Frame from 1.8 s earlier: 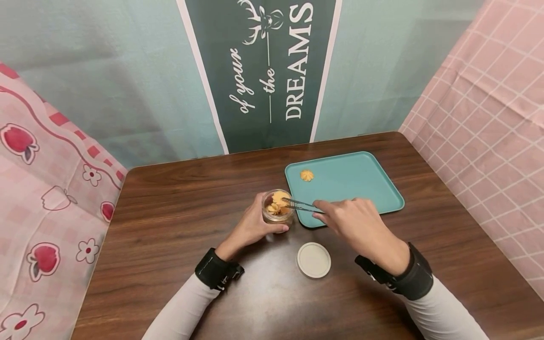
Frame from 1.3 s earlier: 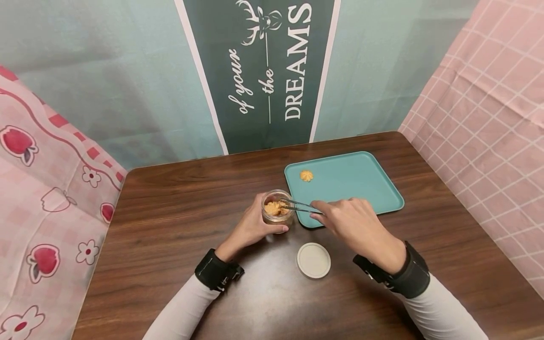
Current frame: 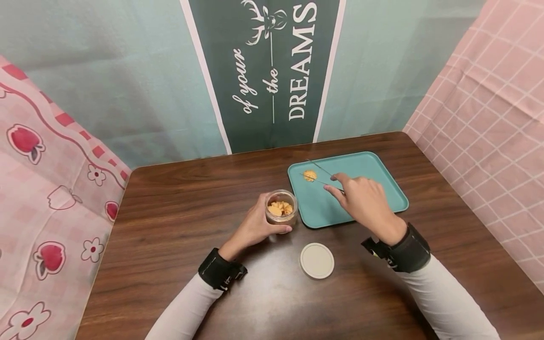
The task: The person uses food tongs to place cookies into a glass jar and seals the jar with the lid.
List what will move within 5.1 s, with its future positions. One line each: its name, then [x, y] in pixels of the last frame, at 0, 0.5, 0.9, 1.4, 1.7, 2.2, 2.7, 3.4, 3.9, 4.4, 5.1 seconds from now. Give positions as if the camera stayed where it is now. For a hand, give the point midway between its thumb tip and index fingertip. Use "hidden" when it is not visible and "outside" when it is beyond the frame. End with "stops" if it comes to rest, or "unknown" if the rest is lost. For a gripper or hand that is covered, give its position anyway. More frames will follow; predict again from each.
right hand: [336, 184] [338, 185] [339, 186] [338, 187] [337, 189] [337, 195] [336, 195] [335, 195] [336, 195] stops

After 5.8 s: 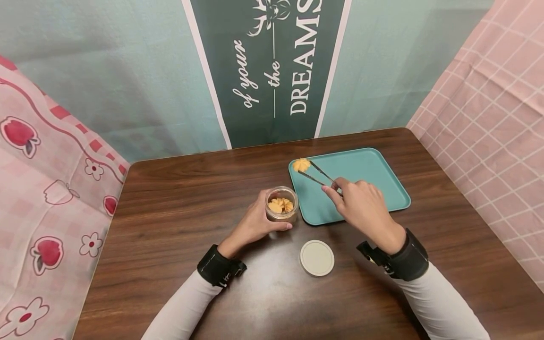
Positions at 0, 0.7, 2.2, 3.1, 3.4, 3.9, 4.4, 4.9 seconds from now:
metal food tongs: [322, 178] [315, 186] [310, 201] [311, 197] [320, 191] [333, 189] [341, 192] [348, 195]
flower-shaped yellow cookie: [302, 165] [292, 173] [278, 202] stops
right hand: [336, 191] [331, 201] [325, 214] [328, 209] [336, 205] [347, 204] [355, 205] [361, 206]

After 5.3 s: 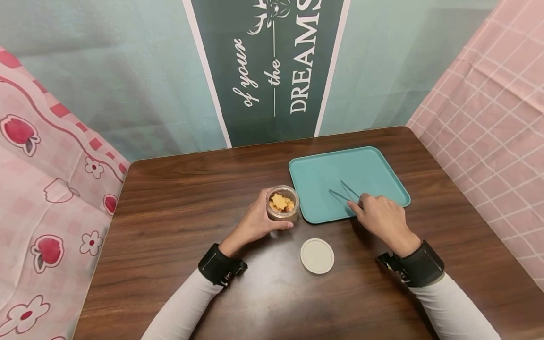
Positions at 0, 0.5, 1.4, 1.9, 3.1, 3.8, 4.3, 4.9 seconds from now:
right hand: [365, 209] [367, 211] [366, 209] [366, 209] [354, 204] [315, 253] [315, 272] [314, 271]

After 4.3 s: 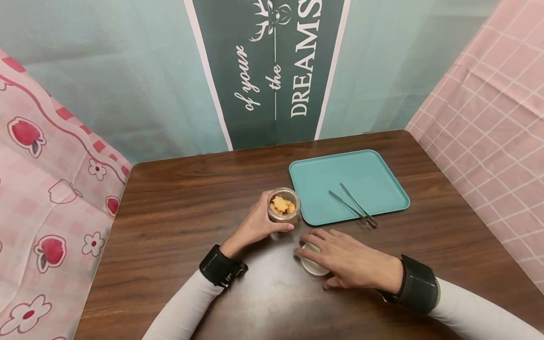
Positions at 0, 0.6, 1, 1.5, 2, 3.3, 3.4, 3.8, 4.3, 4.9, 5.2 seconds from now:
round off-white jar lid: [317, 258] [317, 257] [318, 256] [321, 243] [319, 223] [282, 202] stops
right hand: [315, 273] [315, 273] [317, 271] [323, 256] [319, 234] [283, 214] [282, 214] [280, 210] [280, 208] [279, 210] [286, 210]

